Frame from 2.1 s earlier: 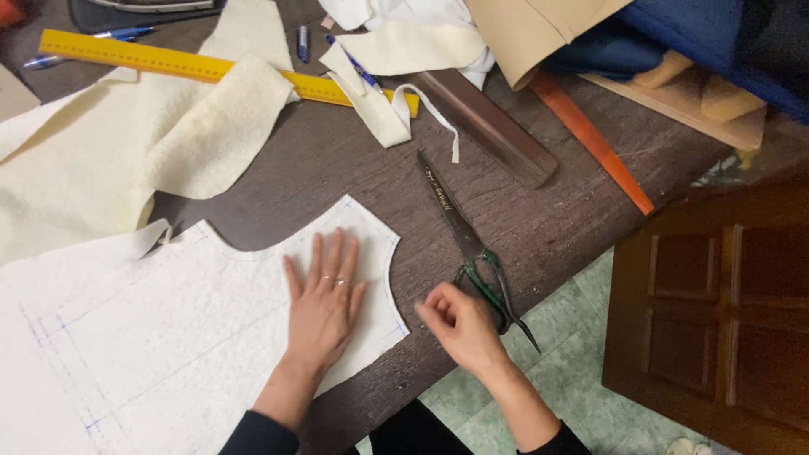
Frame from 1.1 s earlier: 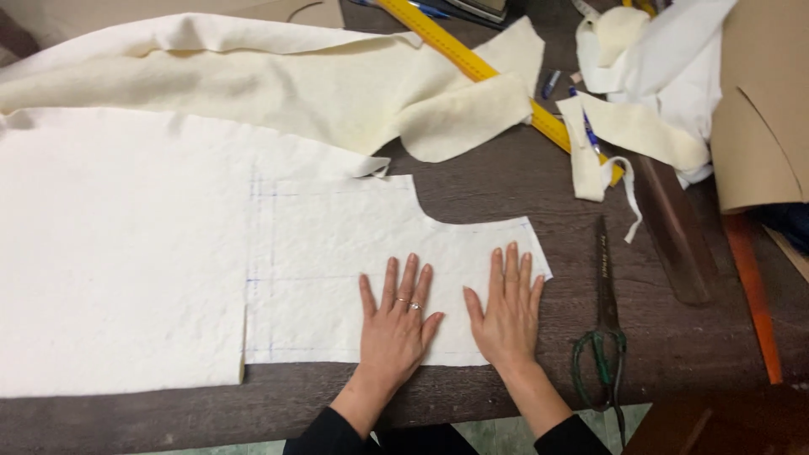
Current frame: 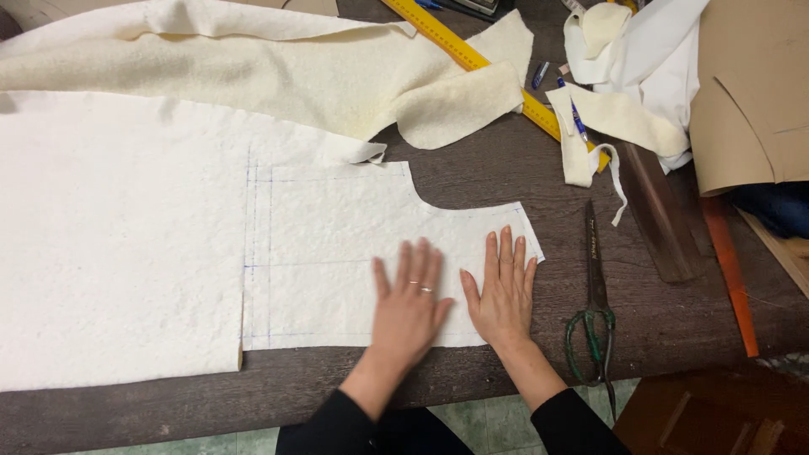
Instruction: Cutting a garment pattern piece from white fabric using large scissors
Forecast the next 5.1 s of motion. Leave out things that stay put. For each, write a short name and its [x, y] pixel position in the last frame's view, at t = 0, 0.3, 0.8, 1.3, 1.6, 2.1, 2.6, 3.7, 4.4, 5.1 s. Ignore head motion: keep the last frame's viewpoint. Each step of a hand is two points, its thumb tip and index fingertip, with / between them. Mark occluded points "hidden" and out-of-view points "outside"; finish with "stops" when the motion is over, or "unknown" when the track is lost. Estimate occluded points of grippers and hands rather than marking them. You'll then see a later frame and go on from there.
left hand: [453, 301]/[440, 252] [459, 309]/[444, 261] [361, 274]/[328, 232] [342, 268]/[313, 226] [365, 239]/[347, 196] [366, 235]/[347, 186] [383, 233]/[367, 182] [425, 215]/[419, 167] [426, 214]/[419, 167] [479, 251]/[499, 223]
right hand: [461, 275]/[491, 237] [463, 274]/[493, 236] [462, 276]/[492, 238] [459, 271]/[483, 231] [401, 252]/[414, 209] [409, 250]/[429, 201] [479, 223]/[502, 186] [472, 238]/[496, 197] [545, 214]/[547, 204] [536, 228]/[536, 222]

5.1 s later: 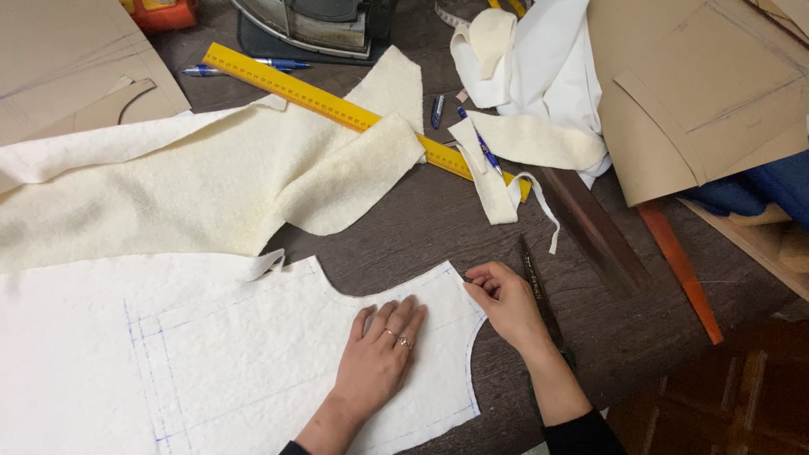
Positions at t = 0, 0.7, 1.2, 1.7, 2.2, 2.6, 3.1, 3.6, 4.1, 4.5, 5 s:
left hand: [409, 341]/[422, 306] [418, 345]/[418, 302] [417, 344]/[418, 302] [332, 317]/[311, 271] [335, 318]/[313, 270] [332, 316]/[312, 270] [264, 347]/[233, 305] [225, 362]/[176, 317] [224, 360]/[175, 315] stops
right hand: [468, 286]/[467, 278] [461, 287]/[465, 284] [476, 273]/[467, 261] [343, 350]/[345, 298] [365, 342]/[374, 290] [378, 324]/[389, 276] [278, 341]/[276, 285] [273, 343]/[275, 286] [272, 343]/[274, 285] [281, 340]/[282, 283] [506, 296]/[516, 255]

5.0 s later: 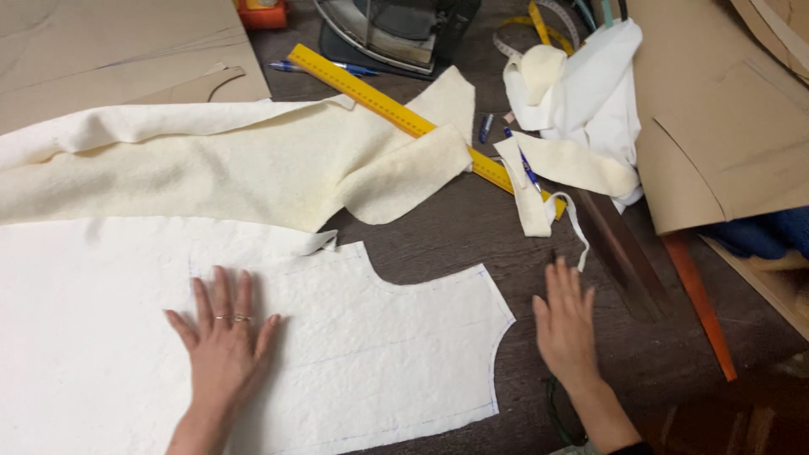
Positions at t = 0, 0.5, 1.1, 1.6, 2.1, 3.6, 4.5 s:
large scissors with green handles: [565, 344] [565, 344] [565, 344] [565, 344] [569, 339] outside outside
left hand: [278, 319]/[241, 268] [412, 345]/[401, 293] [411, 346]/[403, 294] [405, 347]/[398, 298] [240, 392]/[217, 341] outside outside
right hand: [539, 300]/[551, 264] [455, 322]/[467, 278] [550, 321]/[563, 287] [559, 367]/[581, 329] [563, 381]/[585, 344] outside outside

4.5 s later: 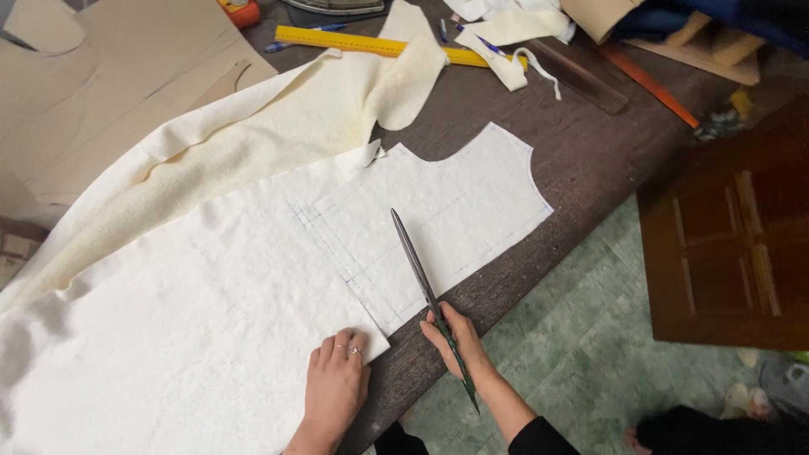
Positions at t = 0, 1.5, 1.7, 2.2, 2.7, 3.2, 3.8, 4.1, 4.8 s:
large scissors with green handles: [432, 303] [434, 298] [435, 299] [463, 283] [590, 201] [578, 184] [573, 188] stops
left hand: [365, 369]/[363, 336] [370, 356]/[362, 330] [368, 343]/[367, 330] [385, 315]/[377, 304] [540, 237]/[539, 222] [534, 233]/[530, 221] [531, 235]/[526, 224] [528, 229]/[526, 222] [537, 219]/[532, 214]
right hand: [422, 321]/[431, 328] [421, 321]/[434, 326] [422, 320]/[434, 325] [445, 299]/[456, 305] [567, 215]/[577, 216] [564, 209]/[576, 206] [559, 213]/[569, 204] stops

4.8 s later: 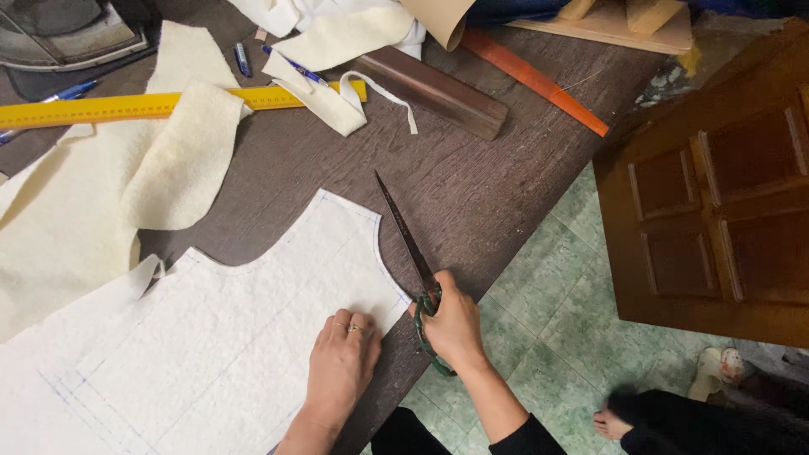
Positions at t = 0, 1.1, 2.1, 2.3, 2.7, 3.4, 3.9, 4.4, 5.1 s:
large scissors with green handles: [425, 273] [425, 274] [425, 272] [428, 276] [395, 306] [286, 444] outside outside outside
left hand: [377, 331]/[368, 327] [361, 325]/[357, 292] [307, 370]/[275, 326] [324, 373]/[294, 328] [282, 408]/[246, 365] outside outside outside outside
right hand: [413, 308]/[431, 286] [409, 305]/[432, 288] [407, 304]/[432, 293] [405, 302]/[433, 286] [377, 331]/[392, 317] outside outside outside outside

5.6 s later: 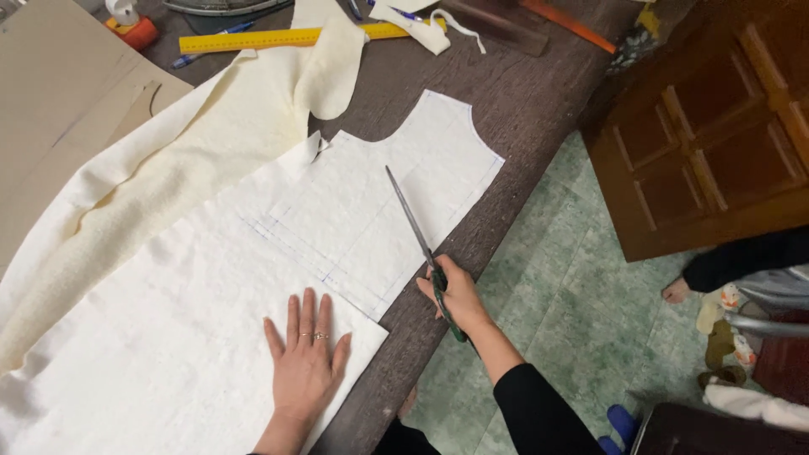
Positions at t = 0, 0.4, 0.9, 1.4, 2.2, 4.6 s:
large scissors with green handles: [430, 258] [428, 259] [421, 265] [419, 262] [419, 261] [535, 103]
left hand: [350, 337]/[325, 295] [351, 338]/[327, 295] [349, 338]/[325, 296] [375, 328]/[367, 302] [362, 339]/[368, 308] [392, 272]/[388, 264]
right hand: [416, 279]/[430, 280] [416, 282]/[429, 280] [407, 291]/[426, 279] [404, 291]/[426, 278] [405, 289]/[426, 276] [544, 129]/[548, 105]

